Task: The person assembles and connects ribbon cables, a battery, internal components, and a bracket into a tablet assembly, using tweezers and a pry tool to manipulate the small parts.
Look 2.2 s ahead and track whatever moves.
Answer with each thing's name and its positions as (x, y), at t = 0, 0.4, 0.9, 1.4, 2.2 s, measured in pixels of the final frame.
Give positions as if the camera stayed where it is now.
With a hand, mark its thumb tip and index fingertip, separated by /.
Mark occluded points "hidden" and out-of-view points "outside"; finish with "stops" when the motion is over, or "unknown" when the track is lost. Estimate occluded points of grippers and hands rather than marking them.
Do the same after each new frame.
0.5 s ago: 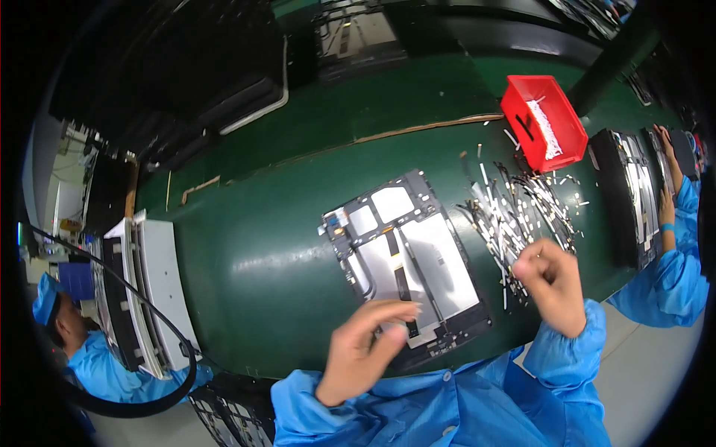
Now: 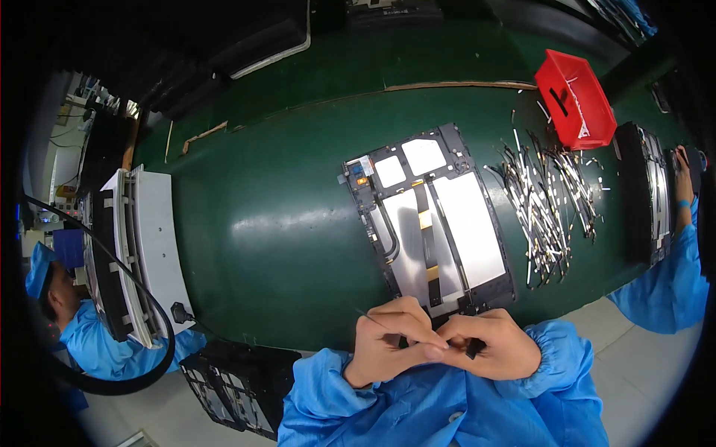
thin black ribbon cable: (401, 334) (498, 268) (485, 264) (483, 265) (453, 253)
black pry tool: (473, 348) (474, 312) (451, 305) (449, 304) (431, 305)
left hand: (443, 353)/(441, 342) (400, 343)/(397, 310) (390, 358)/(389, 315) (392, 361)/(394, 312) (390, 311)/(389, 298)
right hand: (436, 360)/(436, 343) (446, 316)/(451, 308) (433, 307)/(441, 298) (430, 307)/(438, 298) (423, 310)/(426, 297)

